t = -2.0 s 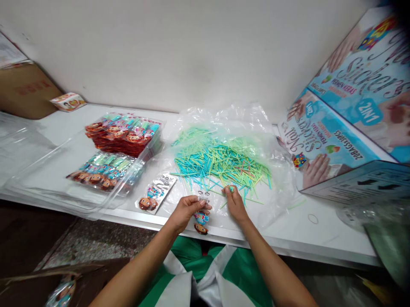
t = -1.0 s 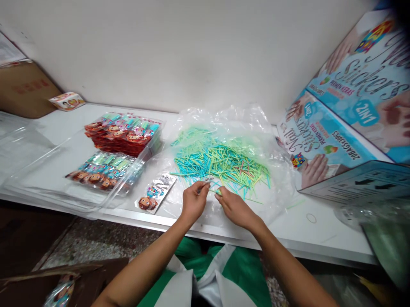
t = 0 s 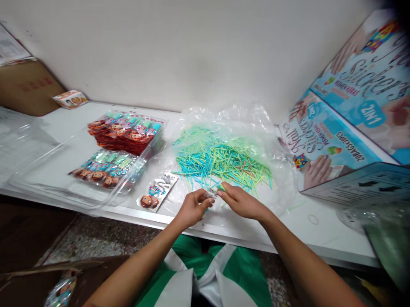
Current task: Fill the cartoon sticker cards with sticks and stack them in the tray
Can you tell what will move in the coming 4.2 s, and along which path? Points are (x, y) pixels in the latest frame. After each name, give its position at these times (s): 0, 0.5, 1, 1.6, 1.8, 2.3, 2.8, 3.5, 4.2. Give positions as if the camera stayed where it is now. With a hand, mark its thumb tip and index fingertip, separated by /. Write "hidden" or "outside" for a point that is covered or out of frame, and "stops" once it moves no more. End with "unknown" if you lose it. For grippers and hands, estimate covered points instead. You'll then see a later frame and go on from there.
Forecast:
cartoon sticker card: (208, 203) (208, 206) (211, 206) (210, 227) (211, 231) (210, 217) (211, 214) (212, 210) (212, 215)
bunch of green and blue sticks: (220, 189) (222, 191) (219, 204) (221, 206) (221, 210) (214, 198) stops
left hand: (213, 200)/(211, 202) (217, 203)/(213, 208) (212, 204)/(214, 205) (222, 210)/(224, 214) (226, 210)/(225, 216) (219, 202)/(218, 204) stops
right hand: (219, 194)/(224, 198) (221, 196)/(224, 200) (222, 213)/(215, 201) (221, 202)/(209, 187) (215, 192)/(210, 187) (224, 189)/(218, 191) (222, 196)/(218, 192) (220, 195)/(218, 195) (221, 195)/(218, 190)

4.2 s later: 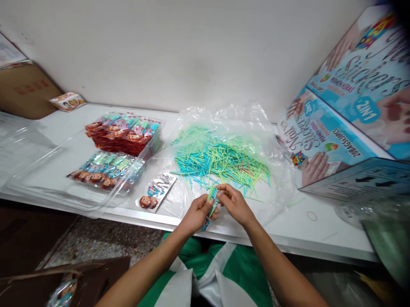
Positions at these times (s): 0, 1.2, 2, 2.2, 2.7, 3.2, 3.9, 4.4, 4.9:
cartoon sticker card: (210, 214) (211, 216) (211, 218) (212, 217) (211, 216) (207, 218) (204, 198) (200, 198) (96, 154)
bunch of green and blue sticks: (213, 198) (215, 203) (217, 207) (216, 207) (215, 207) (212, 209) (206, 196) (202, 195) (92, 146)
single green stick: hidden hidden hidden hidden hidden (232, 182) (239, 191) (233, 196) (236, 203)
left hand: (217, 200)/(217, 204) (216, 201)/(217, 205) (220, 203)/(221, 209) (218, 202)/(221, 206) (217, 202)/(219, 207) (214, 202)/(215, 207) (206, 196)/(204, 184) (201, 194)/(206, 187) (82, 136)/(80, 133)
right hand: (219, 194)/(216, 189) (219, 195)/(219, 188) (219, 194)/(219, 197) (220, 195)/(221, 197) (220, 194)/(220, 198) (243, 175)/(239, 177) (246, 188)/(248, 178) (240, 191)/(239, 181) (237, 190)/(235, 191)

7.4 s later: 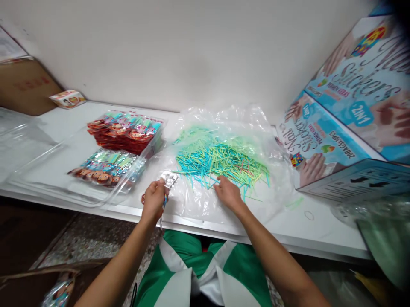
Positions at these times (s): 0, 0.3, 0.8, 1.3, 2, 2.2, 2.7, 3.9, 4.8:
cartoon sticker card: (164, 194) (166, 193) (165, 198) (179, 196) (192, 198) (194, 196) (197, 195) (209, 211) (206, 221)
bunch of green sticks: hidden hidden (240, 170) (242, 167) (244, 170) (246, 178) (240, 178) (234, 185) (225, 192)
left hand: (165, 178)/(166, 185) (168, 172)/(171, 179) (166, 177)/(173, 180) (182, 180)/(179, 182) (190, 182)/(187, 184) (191, 183)/(189, 185) (195, 186)/(195, 187) (218, 199)/(217, 202) (219, 207)/(213, 211)
right hand: (217, 185)/(219, 179) (223, 176)/(227, 169) (237, 169)/(239, 173) (241, 167)/(241, 171) (243, 170)/(241, 172) (241, 175)/(240, 178) (235, 176)/(233, 172) (242, 170)/(228, 174) (240, 172)/(223, 176)

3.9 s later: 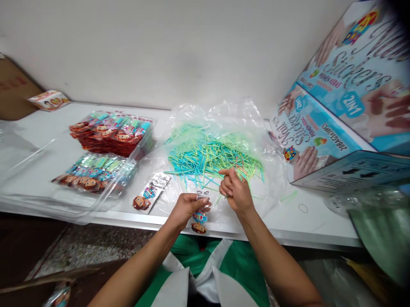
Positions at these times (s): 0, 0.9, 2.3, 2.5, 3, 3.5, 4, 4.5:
cartoon sticker card: (201, 213) (199, 223) (199, 226) (198, 226) (201, 218) (202, 219) (204, 222) (202, 223)
bunch of green sticks: (225, 185) (216, 194) (216, 198) (214, 199) (205, 196) (207, 198) (208, 201) (208, 204)
left hand: (209, 200)/(209, 204) (211, 208)/(206, 213) (213, 211)/(207, 214) (214, 212)/(211, 212) (210, 203)/(210, 207) (210, 204)/(212, 209) (211, 205)/(213, 210) (211, 207)/(215, 211)
right hand: (232, 169)/(219, 174) (230, 172)/(214, 177) (223, 182)/(206, 183) (212, 185)/(199, 187) (212, 192)/(209, 193) (213, 195)/(209, 193) (214, 197)/(210, 192) (212, 195)/(211, 197)

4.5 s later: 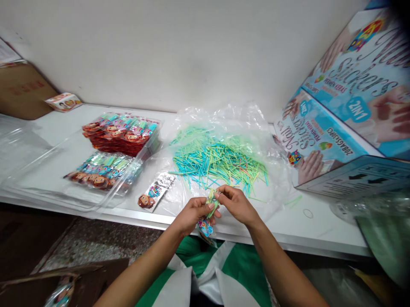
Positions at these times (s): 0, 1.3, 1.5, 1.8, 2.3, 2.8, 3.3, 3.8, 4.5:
cartoon sticker card: (206, 222) (208, 216) (203, 217) (201, 219) (201, 220) (203, 221) (200, 213) (199, 205) hidden
bunch of green sticks: (212, 203) (212, 203) (208, 199) (205, 200) (206, 200) (209, 200) (205, 198) (200, 201) hidden
left hand: (215, 206)/(218, 211) (216, 207)/(219, 213) (211, 203)/(211, 208) (209, 206)/(207, 205) (210, 206)/(209, 206) (213, 211)/(211, 210) (210, 205)/(208, 203) (202, 205)/(204, 201) unknown
right hand: (216, 195)/(215, 197) (218, 197)/(214, 197) (225, 193)/(219, 189) (222, 204)/(219, 205) (223, 195)/(217, 190) (219, 182)/(218, 176) (216, 195)/(214, 180) (215, 196)/(214, 178) (220, 192)/(219, 181)

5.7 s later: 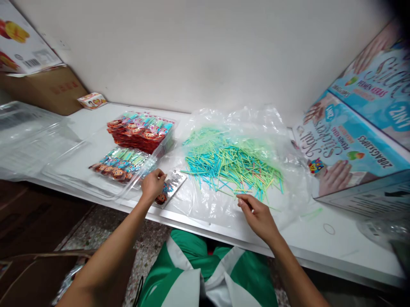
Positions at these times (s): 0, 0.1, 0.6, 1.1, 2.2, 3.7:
cartoon sticker card: (168, 187) (170, 185) (212, 217) (208, 211) (206, 212) (207, 208)
bunch of green and blue sticks: hidden hidden hidden (239, 179) (249, 177) (230, 193)
left hand: (165, 175)/(163, 178) (167, 174)/(165, 177) (218, 200)/(217, 203) (215, 197)/(211, 200) (212, 197)/(209, 201) (211, 194)/(212, 195)
right hand: (242, 203)/(237, 198) (237, 202)/(233, 198) (221, 204)/(222, 210) (237, 180)/(240, 177) (249, 177)/(245, 178) (229, 194)/(225, 195)

